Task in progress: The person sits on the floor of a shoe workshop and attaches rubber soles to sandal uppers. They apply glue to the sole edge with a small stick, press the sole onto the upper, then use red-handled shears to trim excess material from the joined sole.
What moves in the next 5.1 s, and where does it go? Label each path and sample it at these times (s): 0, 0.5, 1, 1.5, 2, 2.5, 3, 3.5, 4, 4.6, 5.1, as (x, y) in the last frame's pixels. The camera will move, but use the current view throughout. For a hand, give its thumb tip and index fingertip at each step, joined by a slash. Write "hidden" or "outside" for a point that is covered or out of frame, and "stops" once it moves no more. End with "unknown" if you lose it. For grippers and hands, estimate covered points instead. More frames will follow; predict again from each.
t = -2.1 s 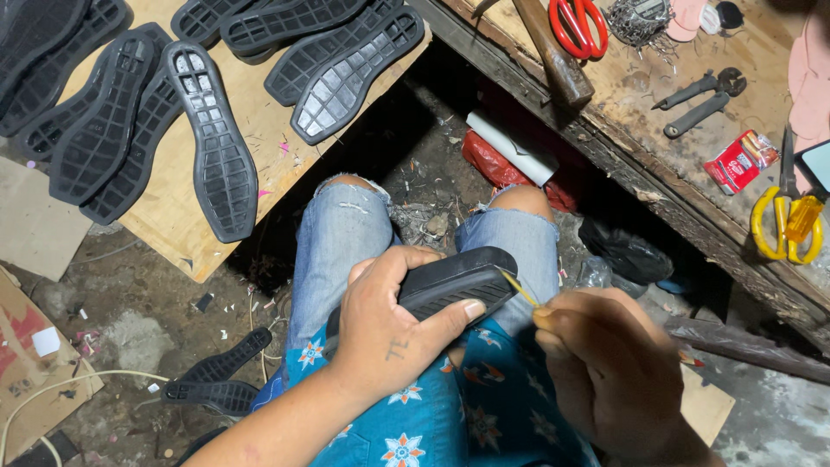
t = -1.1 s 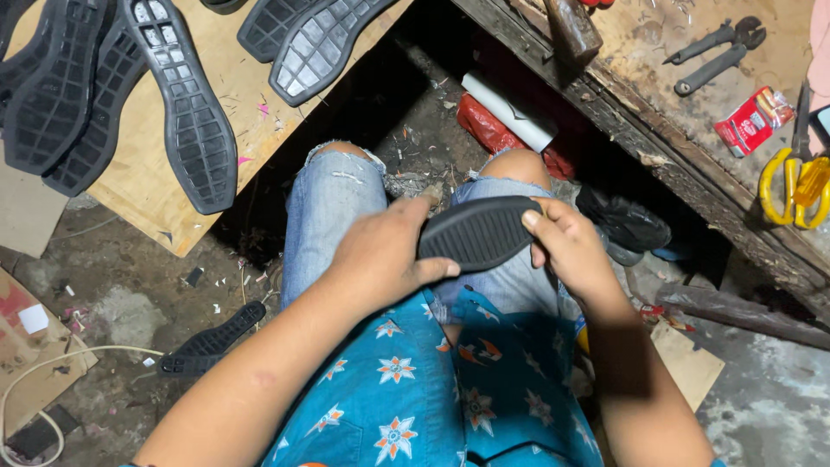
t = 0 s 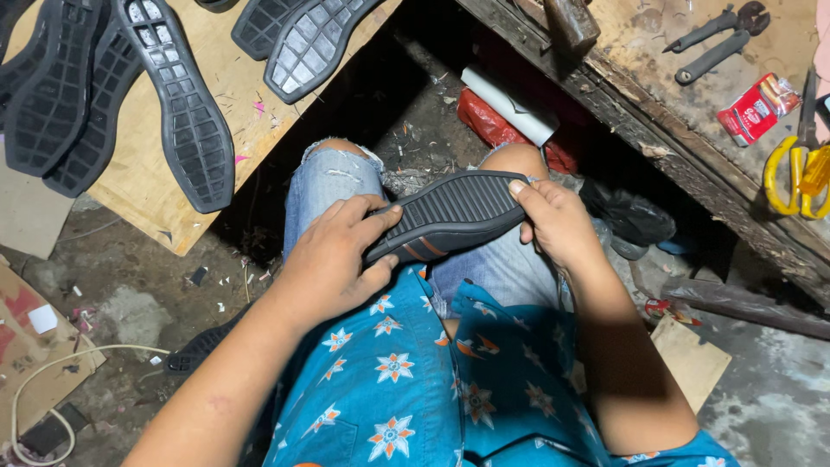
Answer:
black ribbed rubber sole: (434, 211) (430, 219) (449, 264) (458, 265) (464, 260) (465, 259) (467, 258) (469, 256) (441, 268) (527, 293) (519, 291)
black shoe upper on wooden last: (438, 243) (430, 249) (442, 239) (454, 237) (456, 233) (455, 233) (458, 231) (458, 231) (430, 237) (436, 241) (437, 234)
small yellow stick: hidden hidden (556, 231) (558, 235) (552, 250) (503, 256) (522, 240) (547, 245) (544, 235) (633, 284) (593, 291)
left hand: (391, 265)/(397, 212) (383, 283)/(393, 227) (428, 283)/(426, 237) (469, 279)/(453, 220) (475, 267)/(453, 223) (472, 267)/(451, 224) (473, 267)/(452, 223) (473, 267)/(452, 218) (347, 280)/(361, 240) (365, 307)/(358, 233) (385, 291)/(366, 223)
right hand: (516, 186)/(509, 204) (519, 193)/(515, 208) (527, 241)/(521, 215) (529, 246)/(524, 218) (571, 239)/(551, 233) (500, 258)/(491, 251) (525, 244)/(523, 237) (570, 235)/(556, 247) (510, 239)/(519, 208) (600, 290)/(598, 278) (569, 268)/(580, 243)

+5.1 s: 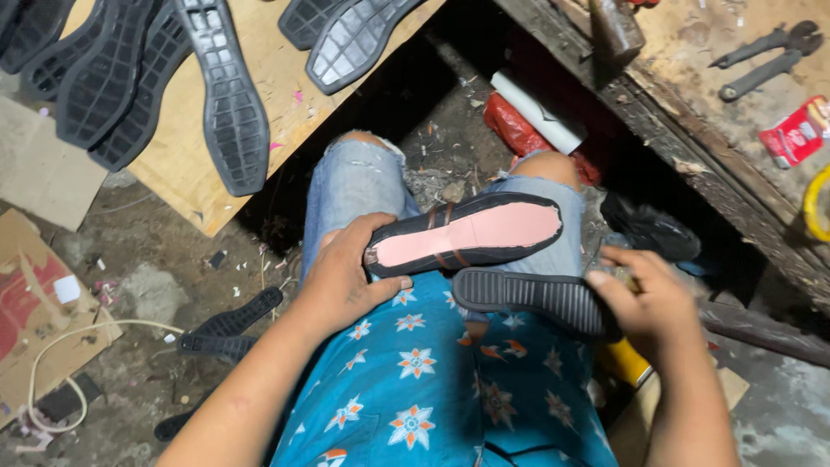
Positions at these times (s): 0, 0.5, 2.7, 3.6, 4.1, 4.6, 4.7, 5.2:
black ribbed rubber sole: (537, 298) (518, 293) (521, 298) (521, 298) (521, 298) (521, 298) (521, 298) (521, 288)
black shoe upper on wooden last: (463, 235) (494, 216) outside outside hidden hidden hidden hidden
black shoe upper on wooden last: hidden hidden outside outside outside (587, 156) (561, 159) (501, 209)
small yellow stick: (617, 305) (569, 309) hidden hidden hidden hidden hidden (532, 290)
left hand: (408, 287)/(394, 218) (445, 266)/(439, 201) unknown
right hand: (593, 279)/(606, 254) (536, 312)/(536, 283) outside unknown

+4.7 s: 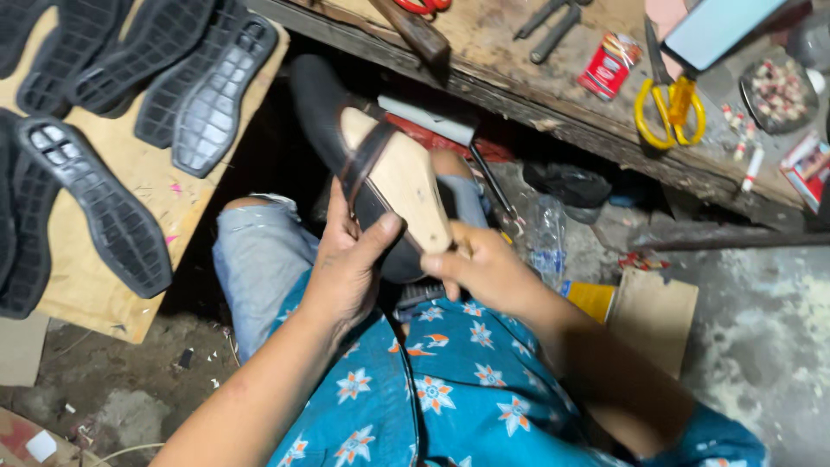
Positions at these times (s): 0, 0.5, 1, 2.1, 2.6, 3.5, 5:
black ribbed rubber sole: (421, 294) (443, 280) (363, 227) (355, 240) (301, 264) (205, 238) (64, 277)
black shoe upper on wooden last: (373, 169) (339, 227) (253, 256) (135, 255) (97, 332) stops
small yellow stick: hidden (445, 278) (375, 238) (420, 222) (486, 117) hidden (364, 276)
red-handled shears: (421, 4) (421, 4) (421, 4) (421, 4) (421, 4) outside (330, 244)
left hand: (394, 224)/(366, 163) (318, 273)/(317, 194) (318, 286)/(290, 226) (308, 297)/(276, 247) (201, 288)/(216, 247) (208, 254)/(228, 209) (53, 296)/(61, 237)
right hand: (428, 260)/(418, 239) (443, 303)/(436, 255) (363, 262)/(342, 205) (399, 252)/(393, 187) (466, 122)/(459, 110) outside (325, 297)/(321, 241)

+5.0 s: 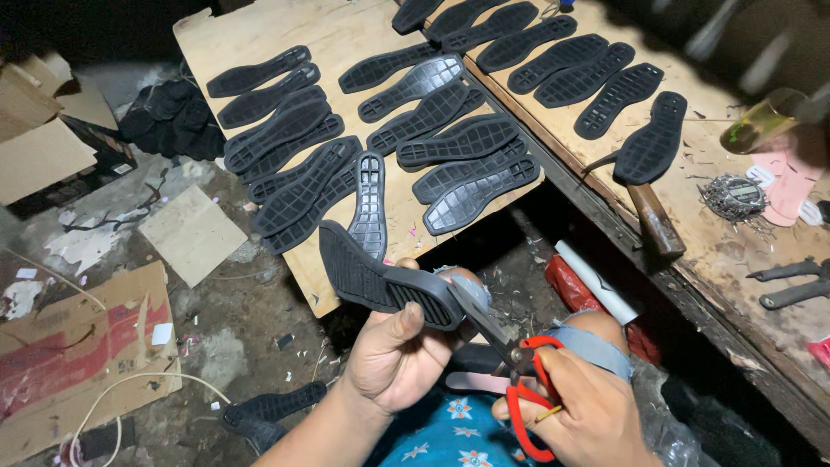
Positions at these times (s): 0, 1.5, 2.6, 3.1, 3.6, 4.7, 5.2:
black ribbed rubber sole: (383, 285) (374, 280) (390, 290) (436, 313) (440, 346) (402, 361) (415, 365)
small yellow stick: (550, 413) (579, 431) (582, 437) (574, 415) (564, 388) (515, 419) (516, 417)
red-handled shears: (516, 361) (540, 383) (543, 391) (544, 342) (532, 354) (479, 363) (483, 362)
left hand: (411, 308)/(421, 272) (415, 337)/(424, 300) (424, 356)/(434, 333) (478, 359)/(501, 321) (446, 371)/(443, 316) (360, 309)/(388, 294) (375, 322)/(398, 302)
right hand: (503, 406)/(528, 360) (552, 425)/(564, 388) (552, 433)/(567, 379) (505, 403)/(511, 348) (502, 396)/(513, 335) (489, 411)/(498, 361) (489, 407)/(500, 359)

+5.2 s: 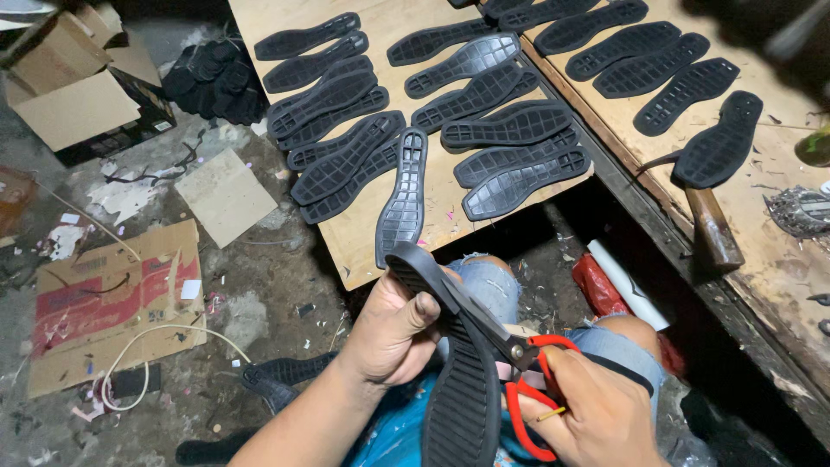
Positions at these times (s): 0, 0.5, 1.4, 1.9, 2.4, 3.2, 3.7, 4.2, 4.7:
black ribbed rubber sole: (460, 350) (474, 340) (461, 277) (461, 274) (453, 267) (446, 263) (463, 270) (430, 310) (423, 300)
small yellow stick: (551, 414) (567, 407) (624, 406) (624, 413) (625, 413) (626, 416) (617, 411) (633, 401) (602, 393)
red-handled shears: (521, 355) (537, 344) (589, 346) (589, 350) (588, 349) (591, 350) (580, 345) (603, 333) (564, 338)
left hand: (425, 303)/(446, 284) (451, 299)/(456, 264) (487, 317)/(496, 245) (479, 303)/(493, 239) (477, 295)/(493, 234) (483, 298)/(503, 248) (477, 304)/(480, 225) (363, 222)/(426, 181) (372, 228)/(437, 194)
right hand: (523, 400)/(540, 354) (527, 389)/(554, 346) (560, 395)/(599, 328) (567, 394)/(606, 352) (565, 396)/(602, 344) (572, 394)/(606, 347) (564, 394)/(602, 348) (581, 383)/(602, 330) (557, 384)/(570, 337)

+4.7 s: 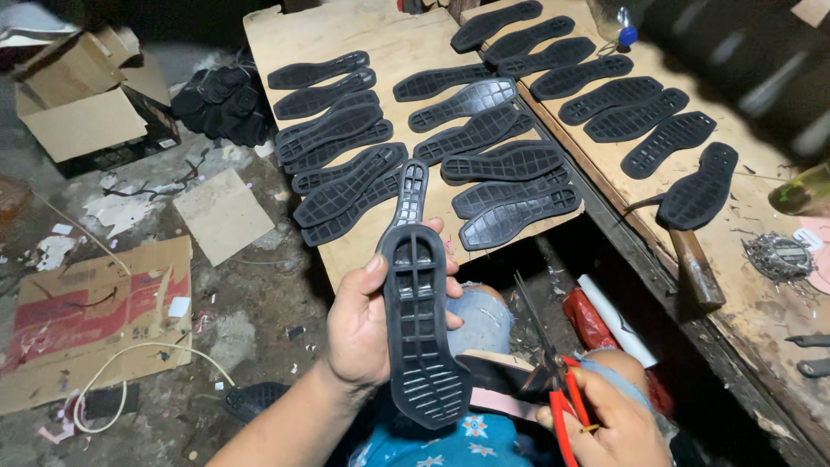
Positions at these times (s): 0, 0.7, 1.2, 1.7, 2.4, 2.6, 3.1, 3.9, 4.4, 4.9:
black ribbed rubber sole: (419, 327) (428, 354) (447, 373) (502, 365) (544, 379) (536, 365) (528, 371) (528, 369) (526, 372) (546, 372)
black shoe upper on wooden last: (519, 389) (519, 389) (519, 389) (519, 389) (530, 400) (520, 389) (504, 379) (504, 377) (504, 382) (535, 399)
small yellow stick: (590, 428) (685, 327) (744, 265) (678, 319) (565, 413) (543, 377) (545, 375) (542, 376) (536, 378) (606, 392)
red-handled shears: (554, 371) (630, 306) (710, 248) (716, 263) stops
left hand: (375, 256)/(437, 226) (404, 279)/(453, 281) (469, 357)/(466, 320) (494, 353)/(492, 327) (490, 376)/(483, 335) (491, 394)/(488, 332) (490, 396)/(494, 335) (495, 393)/(495, 334) (492, 397)/(494, 338) (493, 355)/(495, 339)
right hand: (546, 417)/(559, 370) (628, 319)/(654, 311) (714, 252)/(738, 258) (530, 457)/(514, 413) (533, 420)/(556, 361) (512, 391)/(532, 334) (516, 403)/(524, 345) (514, 396)/(523, 344) (509, 402)/(516, 345) (569, 387)/(587, 357)

